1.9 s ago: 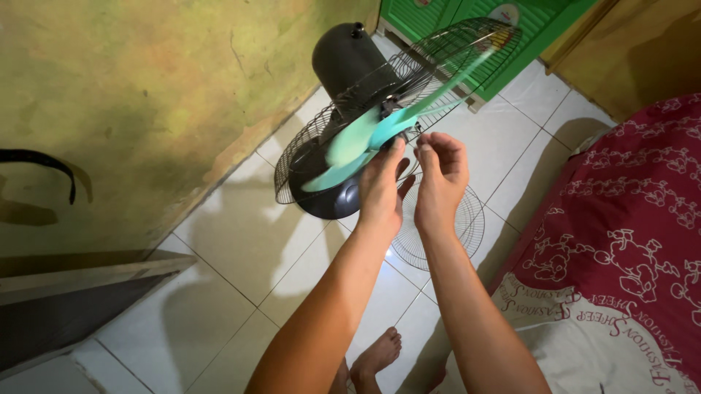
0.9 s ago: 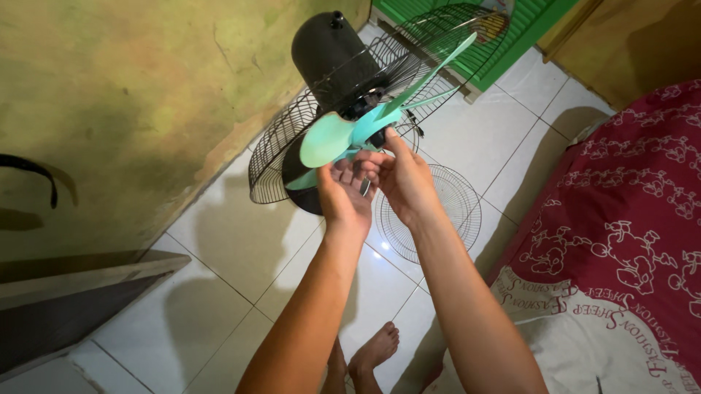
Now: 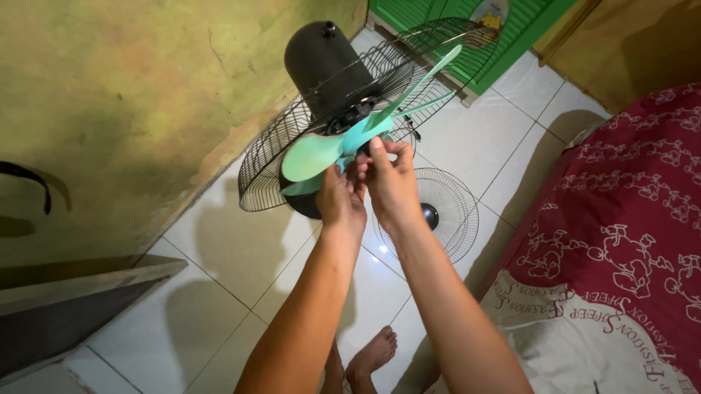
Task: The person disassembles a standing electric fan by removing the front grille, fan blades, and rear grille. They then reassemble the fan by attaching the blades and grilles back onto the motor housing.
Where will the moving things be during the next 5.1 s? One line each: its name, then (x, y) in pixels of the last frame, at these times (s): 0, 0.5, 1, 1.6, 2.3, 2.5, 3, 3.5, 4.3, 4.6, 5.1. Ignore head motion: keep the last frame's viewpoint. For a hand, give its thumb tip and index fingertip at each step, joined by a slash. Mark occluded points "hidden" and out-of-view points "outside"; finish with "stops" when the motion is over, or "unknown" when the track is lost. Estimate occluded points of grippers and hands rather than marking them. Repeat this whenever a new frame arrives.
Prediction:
black blade cap nut: (370, 146) (372, 145) (372, 146) (311, 91) stops
black standing fan with rear grille: (334, 84) (336, 84) (333, 84) (328, 71) stops
round wire front grille: (427, 217) (427, 217) (427, 217) (427, 217) (427, 217) (437, 209) (466, 200) (475, 266) (390, 181) (379, 154) (355, 146)
left hand: (326, 149)/(344, 152) (330, 148)/(348, 148) (327, 150)/(344, 147) (338, 173)/(346, 166) (362, 200)/(364, 199) (363, 203)/(364, 204) (396, 249)/(390, 207) (408, 274)/(385, 265) (277, 205)/(249, 181) (333, 209)/(228, 182) (285, 180)/(197, 159)
right hand: (378, 139)/(383, 144) (385, 136)/(378, 149) (365, 150)/(382, 146) (413, 197)/(420, 191) (428, 263)/(426, 273) (431, 257)/(434, 259) (482, 253)/(481, 250) (557, 239)/(527, 250) (523, 102)/(478, 92) (529, 80)/(481, 72) (496, 69)/(456, 64)

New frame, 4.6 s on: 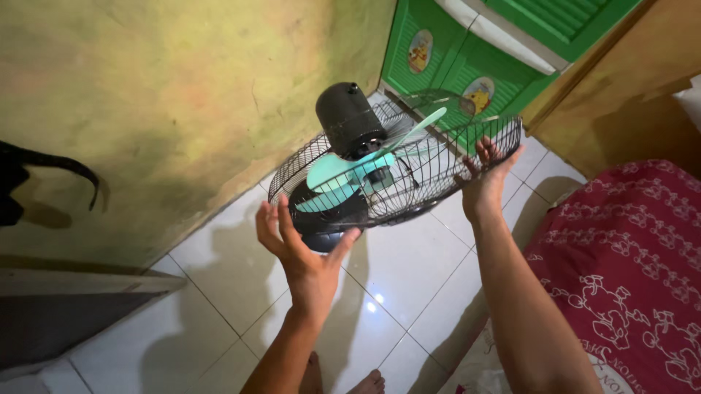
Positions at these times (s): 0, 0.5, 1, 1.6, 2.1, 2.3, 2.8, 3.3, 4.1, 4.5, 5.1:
black standing fan with rear grille: (353, 125) (353, 125) (333, 82) (341, 85) (340, 87) (340, 86) (341, 85) (341, 91) (333, 102) stops
round wire front grille: (400, 192) (378, 185) (344, 144) (349, 145) (351, 155) (354, 155) (354, 153) (356, 159) (418, 261) (464, 243) (471, 243)
left hand: (358, 232)/(278, 198) (318, 206)/(248, 181) (272, 138)/(218, 114) (288, 126)/(218, 81) (306, 134)/(232, 74) (310, 135)/(240, 74) (307, 134)/(238, 77) (307, 138)/(233, 90) (384, 267)/(360, 237) (425, 251)/(422, 221) (393, 255)/(387, 247)
right hand: (521, 150)/(482, 141) (495, 138)/(462, 132) (461, 117)/(450, 113) (459, 142)/(460, 135) (452, 161)/(440, 152) (450, 163)/(437, 153) (449, 162)/(441, 156) (455, 158)/(445, 149) (510, 248)/(488, 246) (487, 264)/(502, 263) (453, 274)/(459, 273)

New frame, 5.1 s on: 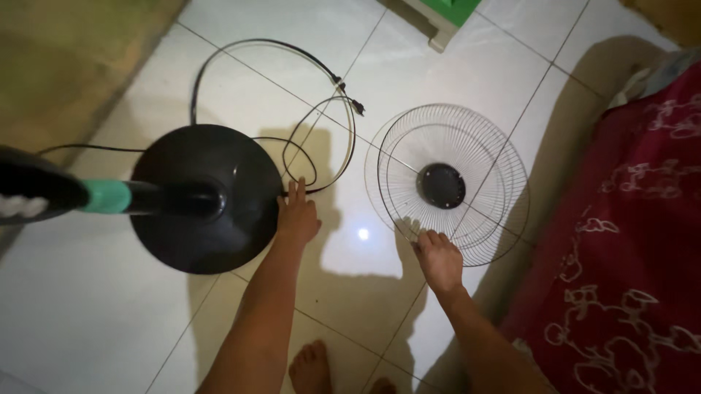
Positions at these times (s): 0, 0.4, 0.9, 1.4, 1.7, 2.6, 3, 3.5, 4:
black standing fan with rear grille: (66, 192) (66, 192) outside outside outside hidden hidden hidden hidden
black grille rim ring: (274, 116) (274, 116) (287, 125) (316, 108) (408, 38) outside outside outside hidden
left hand: (317, 225)/(307, 211) (316, 219)/(307, 204) (151, 152)/(83, 174) (128, 183)/(144, 174) (129, 167)/(108, 175) (416, 269)/(399, 156) (401, 183)/(387, 131) unknown
right hand: (413, 246)/(422, 244) (340, 226)/(345, 211) (334, 202)/(338, 200) (412, 155)/(411, 154) (454, 145)/(456, 140) unknown

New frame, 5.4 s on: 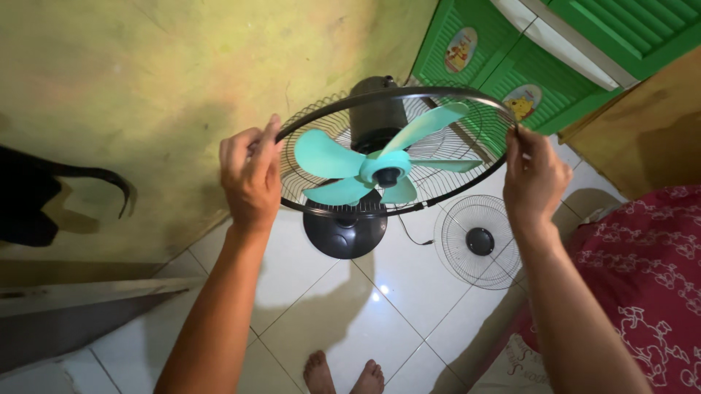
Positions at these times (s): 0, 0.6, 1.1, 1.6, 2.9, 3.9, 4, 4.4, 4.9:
black grille rim ring: (392, 151) (389, 157) (389, 155) (388, 151) (396, 142) (401, 135) (402, 136) (388, 131) (388, 131)
left hand: (281, 141)/(276, 116) (276, 191)/(266, 185) (317, 213)/(310, 210) (332, 215)/(328, 215) (336, 213)/(334, 211) (337, 214)/(335, 209) (339, 215)/(336, 211) (363, 238)/(356, 228) (450, 251)/(443, 245)
right hand: (510, 135)/(518, 135) (473, 185)/(474, 181) (439, 203)/(437, 197) (421, 207)/(424, 197) (405, 210)/(402, 199) (398, 212)/(392, 207) (398, 214)/(391, 207) (406, 233)/(407, 224) (486, 278)/(493, 268)

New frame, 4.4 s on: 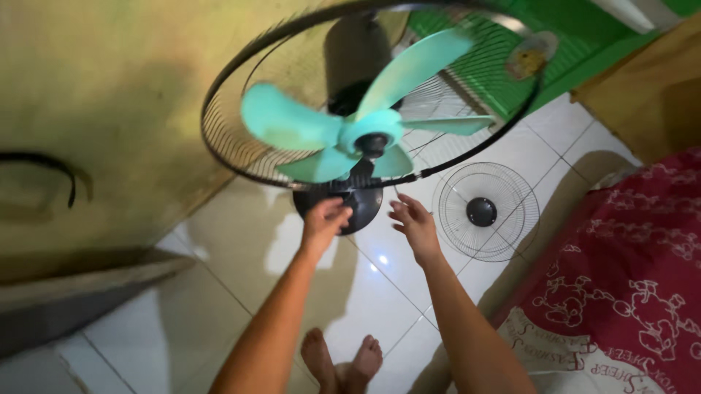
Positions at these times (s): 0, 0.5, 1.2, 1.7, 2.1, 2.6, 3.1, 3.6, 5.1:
round wire front grille: (482, 212) (482, 212) (482, 212) (491, 216) (472, 247) (471, 294) (414, 229) (384, 163) (381, 145)
left hand: (350, 210)/(343, 199) (446, 221)/(439, 215) (448, 232)/(443, 229) (448, 228)/(442, 225) (444, 232)/(436, 225) (404, 243)/(385, 216) (310, 241)/(264, 200) (271, 189)/(208, 161) (258, 181)/(209, 147)
right hand: (398, 205)/(399, 194) (485, 249)/(493, 237) (450, 279)/(451, 265) (481, 246)/(482, 240) (540, 253)/(539, 245) (664, 334)/(654, 335) (587, 213)/(575, 205) (517, 140)/(548, 106) (515, 112)/(541, 78)

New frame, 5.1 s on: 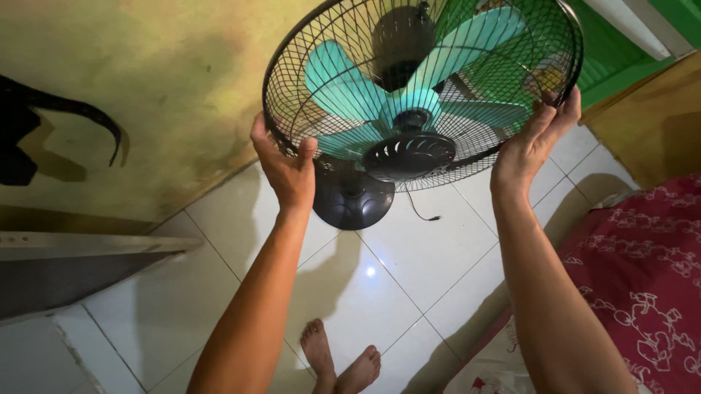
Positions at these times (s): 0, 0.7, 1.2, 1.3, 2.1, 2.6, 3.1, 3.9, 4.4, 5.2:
round wire front grille: (411, 139) (414, 140) (417, 146) (417, 148) (425, 147) stops
black grille rim ring: (422, 72) (424, 74) (431, 75) (433, 72) (439, 80) (435, 80) (437, 80) (431, 81) stops
left hand: (313, 143)/(266, 112) (312, 132)/(274, 115) (312, 142)/(270, 110) (315, 151)/(266, 107) (330, 149)/(268, 98) (328, 144)/(279, 95) (331, 138)/(279, 97) (331, 138)/(278, 101) (329, 141)/(279, 103) (325, 143)/(280, 108)
right hand: (550, 109)/(573, 86) (533, 121)/(572, 95) (524, 138)/(572, 110) (528, 141)/(571, 112) (567, 144)/(580, 118) (565, 138)/(575, 114) (565, 135)/(576, 112) (556, 128)/(564, 110) (557, 125)/(562, 112) (556, 124)/(554, 120)

